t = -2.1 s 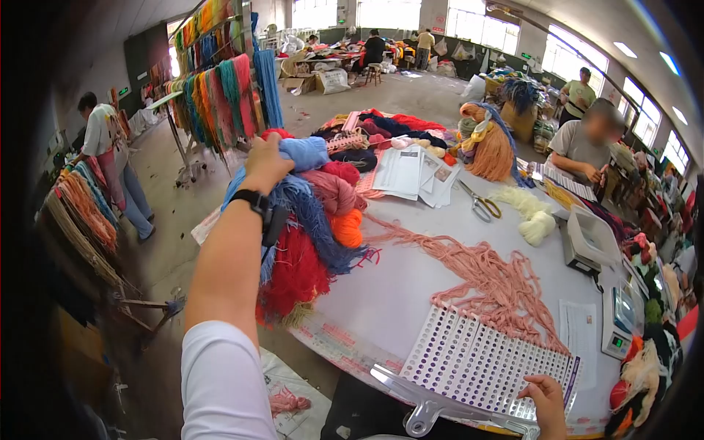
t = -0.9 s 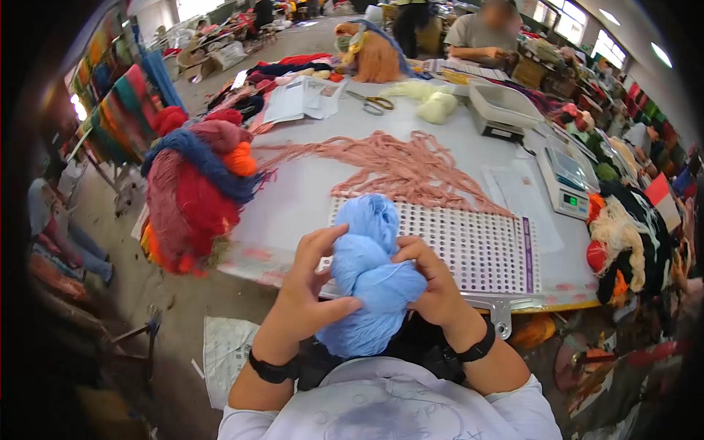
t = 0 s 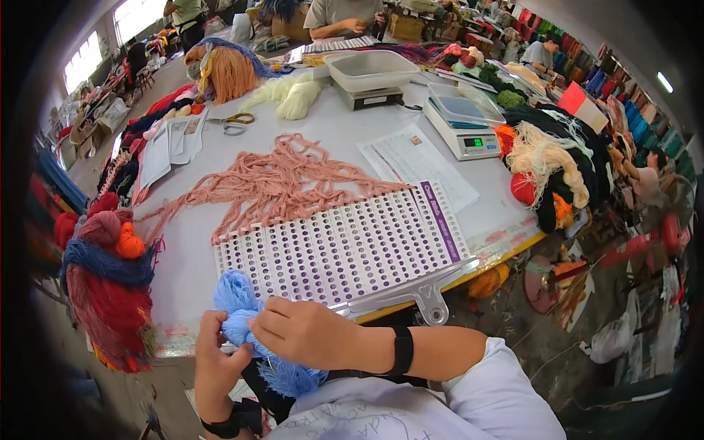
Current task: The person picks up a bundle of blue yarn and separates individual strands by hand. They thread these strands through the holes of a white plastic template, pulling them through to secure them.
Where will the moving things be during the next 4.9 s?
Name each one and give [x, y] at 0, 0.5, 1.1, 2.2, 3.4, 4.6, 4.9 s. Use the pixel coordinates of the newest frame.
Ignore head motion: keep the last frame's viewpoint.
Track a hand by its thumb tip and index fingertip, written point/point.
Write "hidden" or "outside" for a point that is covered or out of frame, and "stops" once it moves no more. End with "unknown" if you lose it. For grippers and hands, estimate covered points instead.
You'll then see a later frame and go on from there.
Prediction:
light blue yarn bundle: [255, 335] [231, 340] [222, 353] [131, 371] [134, 294] [153, 300] [160, 296]
left hand: [246, 347]/[232, 326] [212, 328]/[200, 327] [175, 324]/[182, 305] unknown
right hand: [278, 341]/[269, 329] [281, 364]/[271, 350] [213, 335]/[198, 313] [269, 298]/[265, 283] [239, 245]/[235, 243] [209, 309]/[211, 314] [214, 306]/[215, 305]

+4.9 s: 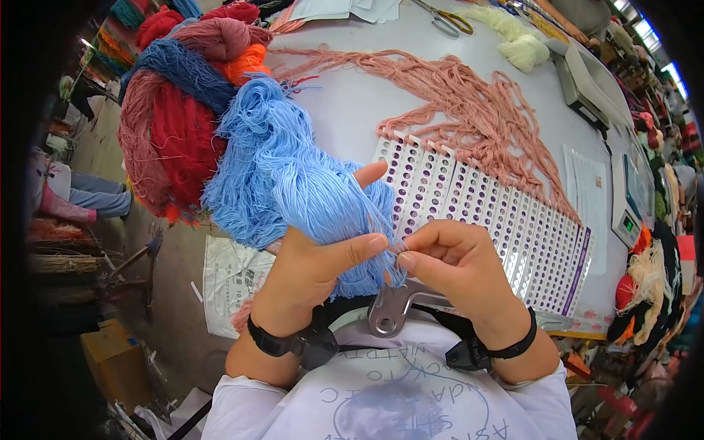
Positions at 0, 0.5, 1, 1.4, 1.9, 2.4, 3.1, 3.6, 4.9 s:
light blue yarn bundle: [299, 187] [315, 177] [313, 179] [309, 183] [311, 183] [313, 185] [206, 180] [250, 140] [263, 134]
left hand: [381, 244]/[367, 171] [387, 235]/[381, 173] [391, 234]/[381, 173] [396, 235]/[382, 175] [404, 233]/[388, 175] [396, 241]/[384, 173] [87, 131]/[98, 106] [244, 83]/[270, 68] [299, 77]/[306, 84]
right hand: [404, 259]/[399, 254] [420, 242]/[411, 238] [421, 244]/[414, 240] [403, 264]/[399, 252] [403, 256]/[398, 252] [407, 255]/[405, 252] [657, 259]/[656, 244] [584, 176]/[570, 167] [403, 157]/[408, 142]

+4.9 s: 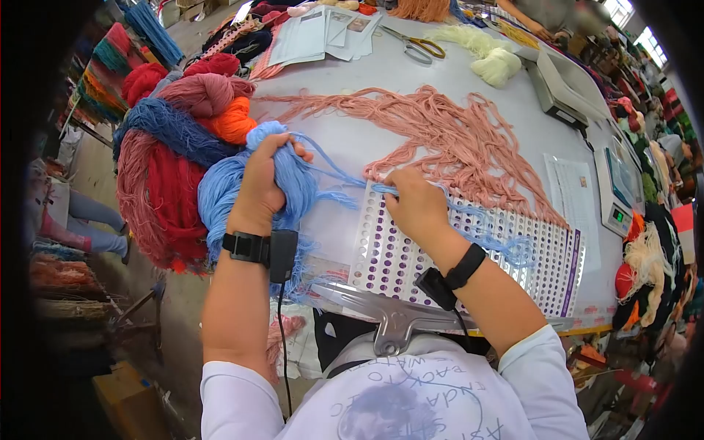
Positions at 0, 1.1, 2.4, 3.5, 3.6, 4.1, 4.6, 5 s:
light blue yarn bundle: [259, 192] [239, 198] [265, 196] [270, 195] [274, 195] [253, 192] [252, 176] [245, 137]
left hand: [285, 134]/[292, 140] [292, 163]/[303, 159] [263, 152]/[262, 151] [373, 191]/[378, 177] [380, 194]/[384, 181] [231, 103]/[231, 101] [232, 93]/[230, 90] [214, 13]/[206, 14]
right hand: [390, 198]/[393, 183] [366, 173]/[367, 174] [371, 176]/[373, 172] [391, 180]/[393, 176] [390, 179]/[390, 175] [394, 192]/[396, 178] stops

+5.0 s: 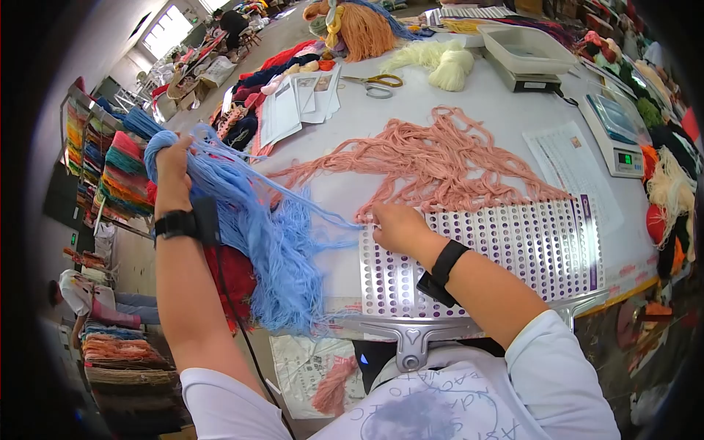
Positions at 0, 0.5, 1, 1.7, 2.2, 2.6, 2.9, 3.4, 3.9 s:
light blue yarn bundle: [251, 218] [251, 234] [280, 261] [285, 268] [289, 269] stops
left hand: [193, 135]/[188, 136] [154, 138]/[159, 138] [308, 255]/[337, 223] [332, 283]/[339, 251] [312, 285]/[357, 257] [330, 296]/[340, 261] [331, 301]/[341, 259] [345, 289]/[341, 256] [341, 289]/[341, 251]
right hand: [383, 230]/[378, 215] [378, 236]/[379, 225] [344, 274]/[341, 259] [362, 294]/[353, 294] [353, 294]/[356, 292] [357, 299]/[358, 301] [362, 299]/[359, 298] [366, 299]/[368, 294] [366, 296]/[370, 293]

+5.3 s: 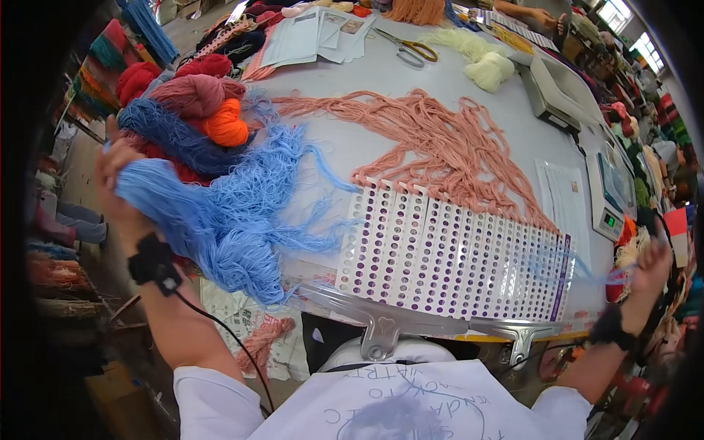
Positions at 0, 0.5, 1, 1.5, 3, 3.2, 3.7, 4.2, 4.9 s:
light blue yarn bundle: [220, 220] [268, 197] [279, 192] [273, 187] [316, 210] [316, 216] [312, 222] [314, 222] [304, 227]
left hand: [108, 150]/[119, 121] [361, 192]/[365, 188] [375, 194]/[371, 199] [333, 158]/[341, 154] [376, 240]/[388, 189] [398, 262]/[390, 192] [392, 271]/[383, 200] [391, 272]/[386, 205] [379, 282]/[379, 210]
right hand: [660, 240]/[654, 223] [378, 196]/[380, 197] [384, 207]/[380, 200] [395, 200]/[398, 193] [403, 268]/[389, 268] [402, 277]/[390, 274] [403, 284]/[398, 279] [410, 279]/[408, 276] [414, 275]/[406, 269]

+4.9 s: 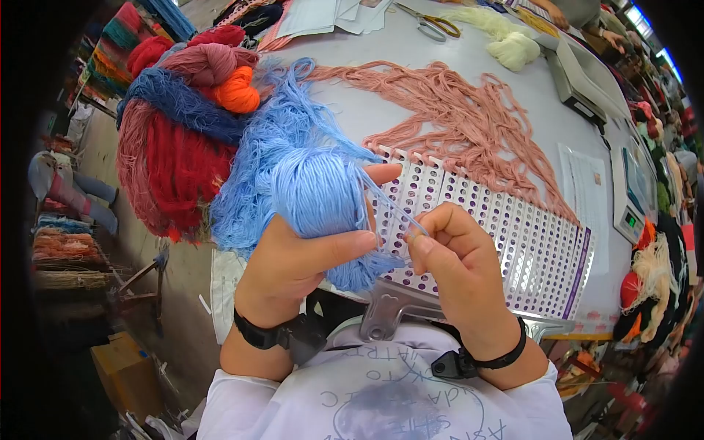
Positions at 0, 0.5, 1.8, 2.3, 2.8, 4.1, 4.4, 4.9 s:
light blue yarn bundle: [295, 181] [301, 188] [295, 179] [223, 198] [256, 152] [290, 159] [307, 155] [265, 140]
left hand: [374, 247]/[382, 169] [392, 250]/[375, 175] [374, 261]/[380, 159] [92, 148]/[104, 123] [280, 106]/[290, 92] [343, 110]/[351, 112] [400, 165]/[397, 160] [242, 32]/[247, 32]
right hand: [417, 246]/[409, 238] [393, 261]/[399, 256] [414, 273]/[409, 265] [662, 280]/[662, 268] [576, 177]/[560, 172] [428, 179]/[430, 169] [423, 180]/[424, 164] [423, 183]/[421, 161]

